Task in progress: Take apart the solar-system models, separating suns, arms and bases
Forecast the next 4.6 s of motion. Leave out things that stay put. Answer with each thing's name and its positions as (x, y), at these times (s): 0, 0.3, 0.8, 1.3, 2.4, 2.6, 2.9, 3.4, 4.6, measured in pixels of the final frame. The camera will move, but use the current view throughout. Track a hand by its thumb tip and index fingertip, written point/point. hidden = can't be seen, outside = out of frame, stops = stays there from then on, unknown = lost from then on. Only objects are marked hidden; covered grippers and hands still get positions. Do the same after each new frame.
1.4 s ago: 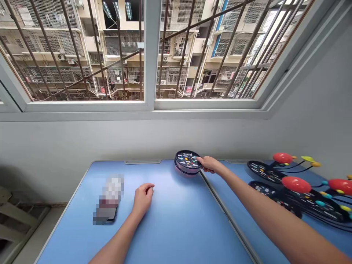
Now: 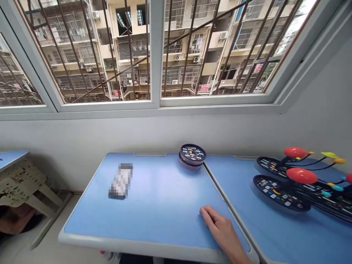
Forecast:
solar-system model with black base: (279, 193) (279, 193) (275, 188) (206, 194) (179, 208) (179, 207) (179, 199) (233, 201) (203, 195)
red sun half-shell: (301, 174) (301, 174) (298, 170) (221, 179) (192, 194) (197, 199) hidden hidden (214, 180)
red sun half-shell: (301, 179) (301, 179) (297, 175) (221, 186) (191, 199) (197, 203) hidden hidden (216, 184)
right hand: (201, 207)/(204, 219) (213, 206)/(214, 219) (282, 204)/(285, 202) (219, 215)/(221, 220) (187, 201)/(190, 205) (189, 197)/(189, 201) unknown

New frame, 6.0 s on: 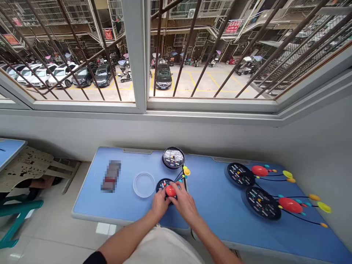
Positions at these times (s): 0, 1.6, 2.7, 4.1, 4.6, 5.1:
red sun half-shell: (171, 190) (174, 186) (152, 224) hidden (142, 192) (140, 187)
red sun half-shell: (171, 193) (173, 188) (154, 228) hidden (158, 196) (144, 190)
right hand: (174, 196)/(169, 184) (172, 196)/(170, 182) (157, 236)/(151, 216) (152, 194)/(150, 201) (160, 185)/(158, 194) (147, 195)/(144, 191)

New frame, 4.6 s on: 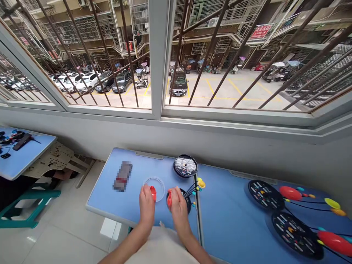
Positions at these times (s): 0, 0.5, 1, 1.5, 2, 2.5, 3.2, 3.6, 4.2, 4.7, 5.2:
red sun half-shell: (169, 199) (155, 193) stops
short black arm with tiny planet: hidden hidden hidden (183, 196) (182, 199) (172, 205) (156, 208) (157, 194) (154, 206) (148, 192) (152, 182)
left hand: (150, 186)/(154, 192) (151, 194)/(152, 186) (160, 200)/(164, 197) (175, 207)/(180, 202) (180, 203)/(184, 203) (173, 203)/(176, 208) (159, 209)/(158, 215) (155, 204)/(158, 205) (156, 206)/(156, 214) (148, 196)/(150, 198) (150, 184)/(152, 186)
right hand: (171, 190)/(168, 198) (156, 199)/(153, 194) (174, 211)/(172, 214) (184, 201)/(183, 201) (185, 199)/(184, 201) (171, 206)/(172, 211) (152, 203)/(156, 209) (158, 192)/(155, 194) (153, 205)/(155, 206) (159, 193)/(157, 194) (160, 189)/(154, 188)

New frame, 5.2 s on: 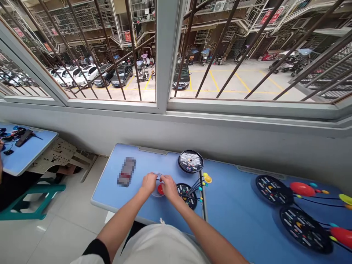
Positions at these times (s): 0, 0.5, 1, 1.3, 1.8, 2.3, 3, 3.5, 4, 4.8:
short black arm with teal planet: hidden (192, 190) (190, 191) (191, 191) (183, 200) (172, 193) (170, 194) (175, 183) (164, 200) (152, 183)
left hand: (154, 179)/(157, 181) (176, 196)/(179, 192) (184, 198)/(191, 194) (187, 197)/(193, 195) (184, 192)/(186, 201) (174, 196)/(173, 198) (173, 196)/(172, 204) (170, 197)/(171, 198) (168, 201)/(166, 207) (151, 184)/(155, 185)
right hand: (165, 184)/(159, 184) (189, 211)/(186, 213) (189, 197)/(185, 194) (191, 196)/(188, 194) (184, 204)/(179, 201) (176, 202)/(173, 200) (167, 192)/(169, 197) (175, 181)/(172, 183) (164, 197)/(166, 201) (165, 190)/(163, 189)

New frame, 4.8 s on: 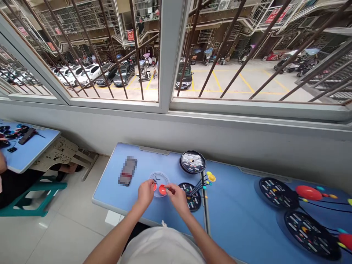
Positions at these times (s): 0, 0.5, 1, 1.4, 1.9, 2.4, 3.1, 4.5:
short black arm with teal planet: (153, 183) (158, 176) (157, 178) (157, 178) (157, 178) (157, 178) (157, 178) hidden
black arm with small yellow planet: hidden hidden (194, 190) (197, 188) (186, 202) (180, 204) (199, 188) (157, 186)
left hand: (152, 184)/(156, 185) (157, 179)/(159, 176) (187, 199)/(187, 194) (194, 196)/(194, 196) (183, 204)/(186, 205) (179, 209)/(178, 216) (176, 215)/(173, 224) (156, 189)/(157, 194)
right hand: (166, 190)/(164, 189) (166, 189)/(163, 188) (188, 203)/(188, 204) (190, 200)/(188, 203) (186, 204)/(187, 206) (175, 205)/(174, 207) (191, 186)/(192, 192) (173, 182)/(172, 184)

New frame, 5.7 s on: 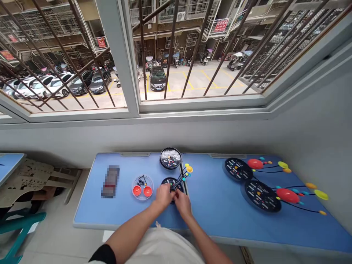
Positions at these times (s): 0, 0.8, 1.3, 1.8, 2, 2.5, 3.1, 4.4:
longer black arm with teal planet: (178, 183) (170, 186) (162, 194) (155, 192) (156, 192) (144, 199) (139, 215) (139, 183)
left hand: (173, 193)/(171, 190) (168, 197)/(169, 200) (165, 203)/(163, 209) (159, 201)/(160, 206) (163, 207)/(162, 216) (148, 191)/(147, 197) (147, 203)/(144, 209) (140, 180)/(143, 183)
right hand: (175, 195)/(172, 195) (172, 194)/(172, 198) (158, 195)/(161, 200) (153, 191)/(156, 198) (156, 186)/(160, 194) (148, 199)/(151, 208) (148, 199)/(150, 200) (158, 199)/(154, 199)

